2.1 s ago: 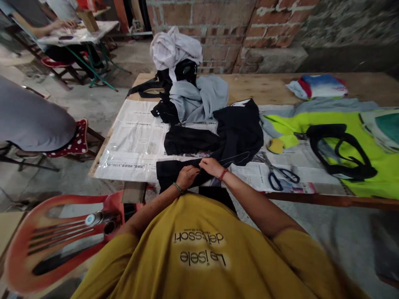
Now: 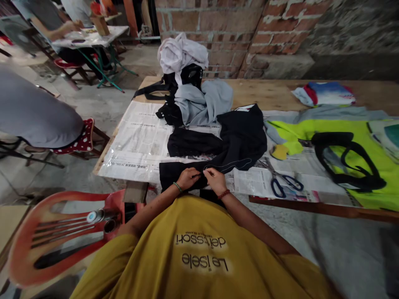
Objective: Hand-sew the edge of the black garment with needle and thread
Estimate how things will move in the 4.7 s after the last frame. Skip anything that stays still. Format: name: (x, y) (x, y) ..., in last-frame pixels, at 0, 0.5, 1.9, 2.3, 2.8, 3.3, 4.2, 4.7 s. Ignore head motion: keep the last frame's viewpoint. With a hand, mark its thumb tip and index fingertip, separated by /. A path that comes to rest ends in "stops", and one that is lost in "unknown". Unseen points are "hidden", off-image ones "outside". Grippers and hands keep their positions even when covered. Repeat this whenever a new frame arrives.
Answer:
needle with white thread: (203, 171) (200, 172) (202, 148) (232, 115) (274, 84) (319, 66) (273, 108) (201, 183)
right hand: (204, 170)/(204, 173) (202, 171)/(200, 172) (205, 152)/(202, 152) (237, 120)/(230, 117) (278, 88)/(273, 83) (323, 65)/(320, 65) (278, 109)/(271, 107) (204, 184)/(200, 187)

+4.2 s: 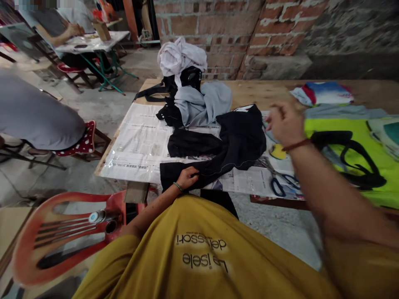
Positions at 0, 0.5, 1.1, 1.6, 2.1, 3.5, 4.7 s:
needle with white thread: (269, 108) (202, 182) (200, 178) (199, 177) (199, 176) (204, 162) (199, 167)
right hand: (274, 109)/(268, 107) (204, 184)/(201, 186) (202, 180)/(199, 182) (201, 179)/(198, 181) (200, 177)/(199, 180) (205, 164)/(201, 161) (199, 166)/(199, 166)

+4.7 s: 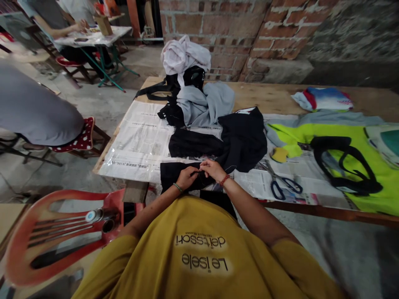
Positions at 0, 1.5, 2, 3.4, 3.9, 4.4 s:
needle with white thread: (200, 168) (199, 170) (201, 165) (219, 130) (269, 96) (321, 81)
right hand: (200, 167)/(200, 167) (199, 170)/(200, 171) (200, 164)/(201, 166) (219, 133)/(218, 133) (267, 96)/(272, 94) (324, 82)/(327, 78)

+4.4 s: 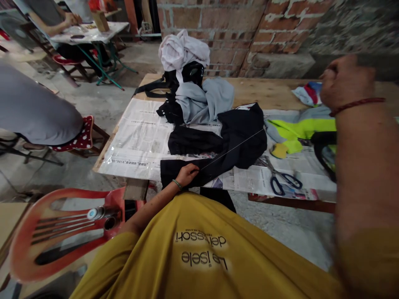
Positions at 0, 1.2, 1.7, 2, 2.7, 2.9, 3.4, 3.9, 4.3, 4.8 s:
needle with white thread: (323, 73) (217, 171) (216, 172) (216, 173) (217, 172) (218, 168) (207, 168) stops
left hand: (197, 171)/(199, 170) (184, 169)/(188, 168) (160, 160)/(166, 160) (177, 155)/(184, 151) (202, 174)/(202, 175) stops
right hand: (325, 74)/(329, 70) (217, 172)/(216, 175) (216, 173)/(216, 176) (216, 173)/(216, 176) (216, 174)/(216, 176) (222, 171)/(216, 169) (209, 170)/(205, 170) (210, 173)/(206, 174) stops

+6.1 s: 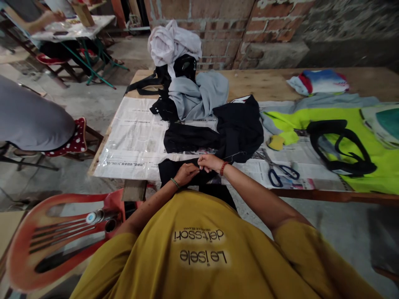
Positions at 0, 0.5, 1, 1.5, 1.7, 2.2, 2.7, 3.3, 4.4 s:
needle with white thread: (199, 164) (199, 166) (198, 167) (199, 168) (198, 168) (204, 171) (199, 169) (198, 169) (201, 147)
right hand: (197, 164)/(198, 163) (198, 165)/(200, 169) (197, 166)/(200, 171) (198, 166)/(201, 169) (198, 167)/(198, 171) (206, 175)/(203, 173) (199, 170)/(198, 170) (200, 170)/(196, 173) (205, 146)/(204, 146)

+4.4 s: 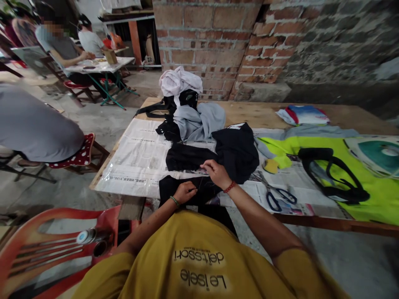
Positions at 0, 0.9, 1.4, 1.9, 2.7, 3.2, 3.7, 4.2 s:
needle with white thread: (201, 166) (258, 135) (285, 131) (278, 141) (198, 196) (197, 193) stops
right hand: (204, 166)/(204, 166) (258, 136)/(256, 133) (286, 132)/(287, 128) (281, 140)/(278, 137) (200, 197)/(197, 200) (198, 194)/(196, 197) (197, 192)/(196, 195) (197, 190)/(196, 194)

